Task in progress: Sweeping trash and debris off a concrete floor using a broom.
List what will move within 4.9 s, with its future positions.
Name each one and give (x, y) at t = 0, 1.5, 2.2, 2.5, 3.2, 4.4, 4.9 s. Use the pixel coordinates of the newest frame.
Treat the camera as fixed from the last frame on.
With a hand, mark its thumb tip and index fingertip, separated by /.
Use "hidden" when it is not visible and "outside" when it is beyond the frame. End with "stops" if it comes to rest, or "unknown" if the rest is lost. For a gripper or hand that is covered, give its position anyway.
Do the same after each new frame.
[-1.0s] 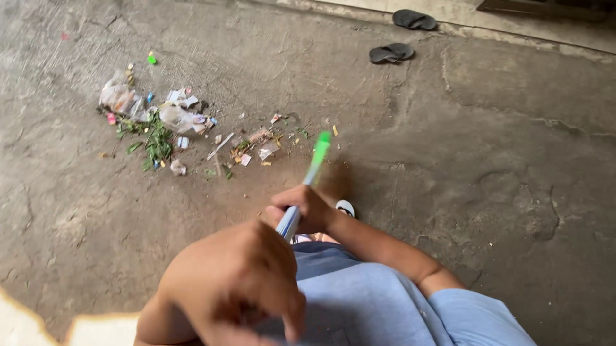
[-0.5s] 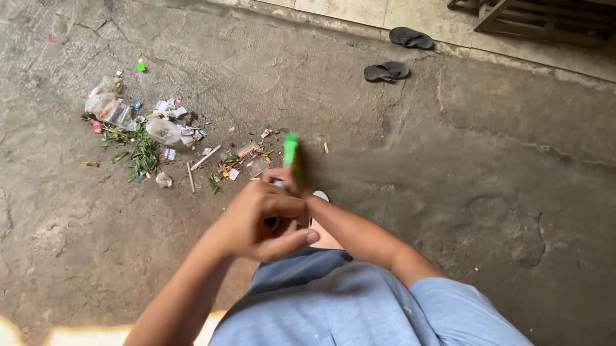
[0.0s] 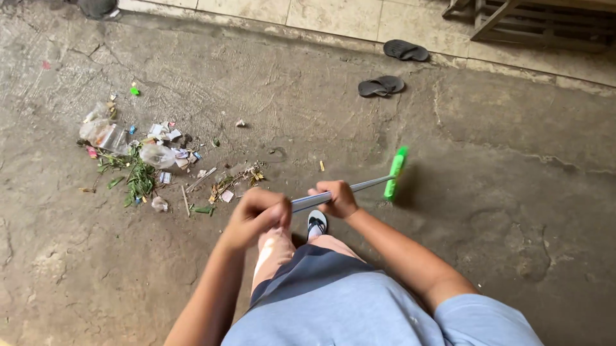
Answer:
broom with green head and pale blue handle: (358, 187) outside outside outside outside outside outside
pile of leaves, paper and plastic trash: (154, 161) (154, 161) (154, 161) (154, 161) (154, 161) (154, 161) outside
left hand: (278, 218)/(277, 232) outside outside outside outside outside outside
right hand: (305, 195)/(323, 200) (220, 70)/(223, 68) outside outside (97, 16)/(100, 18) outside outside

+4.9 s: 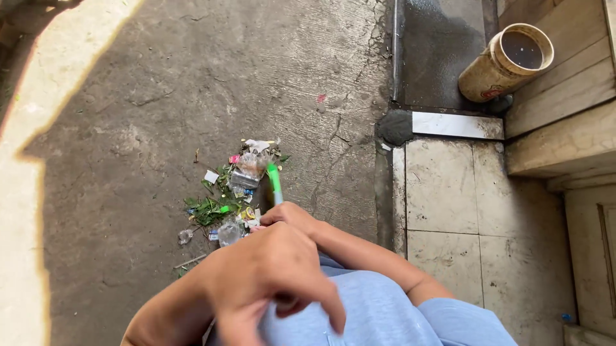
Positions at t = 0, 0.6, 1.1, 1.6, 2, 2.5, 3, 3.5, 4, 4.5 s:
broom with green head and pale blue handle: (277, 192) (321, 84) (382, 19) outside outside outside outside outside outside outside
pile of leaves, paper and plastic trash: (233, 197) (265, 128) (228, 180) stops
left hand: outside/(326, 319) (389, 75)/(386, 103) (360, 7)/(372, 43) outside outside outside outside outside outside outside
right hand: (262, 235)/(276, 228) (323, 107)/(316, 110) (347, 77)/(354, 73) (311, 32)/(312, 31) outside/(353, 1) outside outside outside outside outside

